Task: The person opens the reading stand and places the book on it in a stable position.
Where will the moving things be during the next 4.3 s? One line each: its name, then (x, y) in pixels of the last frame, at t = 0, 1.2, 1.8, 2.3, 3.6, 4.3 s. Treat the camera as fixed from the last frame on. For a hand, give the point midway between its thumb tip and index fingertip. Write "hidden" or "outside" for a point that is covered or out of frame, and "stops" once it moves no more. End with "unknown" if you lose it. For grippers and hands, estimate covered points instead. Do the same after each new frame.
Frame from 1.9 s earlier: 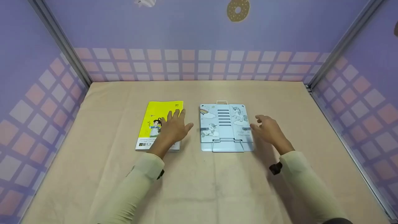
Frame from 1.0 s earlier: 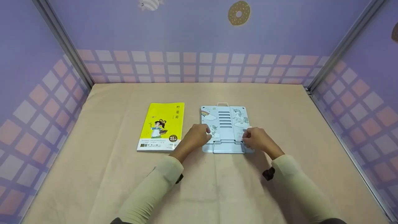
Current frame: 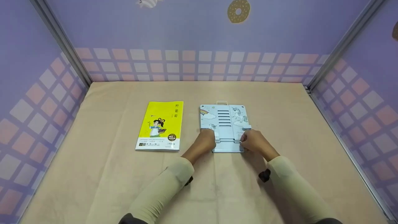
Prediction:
left hand: (209, 138) (210, 139) (211, 142) (206, 128) (197, 119) (198, 118)
right hand: (240, 142) (240, 142) (240, 143) (244, 126) (246, 120) (246, 120)

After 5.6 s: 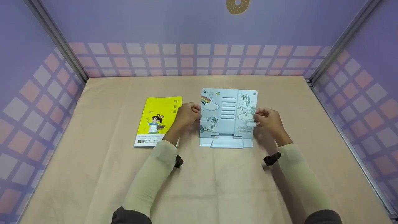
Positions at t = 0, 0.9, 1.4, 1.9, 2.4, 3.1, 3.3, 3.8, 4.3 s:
light blue unicorn reading stand: (228, 119) (228, 120) (228, 118) (228, 118) (228, 119) (227, 120) (224, 121) (220, 122) (217, 122)
left hand: (199, 112) (200, 99) (200, 94) (205, 84) (223, 88) stops
right hand: (252, 113) (254, 115) (253, 118) (252, 120) (253, 121) (250, 126) (247, 130) (229, 138) (220, 138)

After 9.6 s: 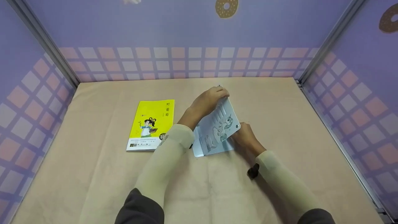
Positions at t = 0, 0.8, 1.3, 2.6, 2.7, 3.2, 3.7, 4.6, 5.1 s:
left hand: (223, 94) (223, 97) (212, 93) (206, 98) (204, 98) (195, 98) (190, 99) (190, 109) (191, 109)
right hand: (223, 126) (224, 125) (227, 130) (216, 139) (218, 139) (227, 134) (235, 126) (240, 116) (241, 116)

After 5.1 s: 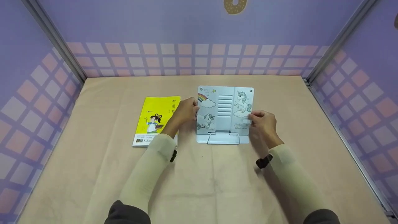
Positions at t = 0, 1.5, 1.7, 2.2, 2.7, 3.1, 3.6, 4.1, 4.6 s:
yellow book: (157, 121) (157, 121) (158, 121) (158, 121) (160, 122) (160, 112) (170, 96) (191, 87) (217, 84)
left hand: (197, 106) (135, 125) (135, 127) (136, 126) (136, 129) (137, 121) (148, 106) (167, 96) (190, 90)
right hand: (247, 114) (174, 123) (171, 130) (175, 133) (177, 130) (178, 121) (190, 107) (213, 100) (235, 96)

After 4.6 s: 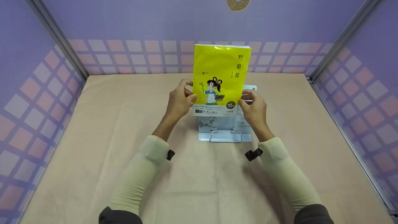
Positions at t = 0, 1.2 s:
yellow book: (220, 82) (230, 94)
left hand: (192, 88) (207, 93)
right hand: (238, 94) (247, 104)

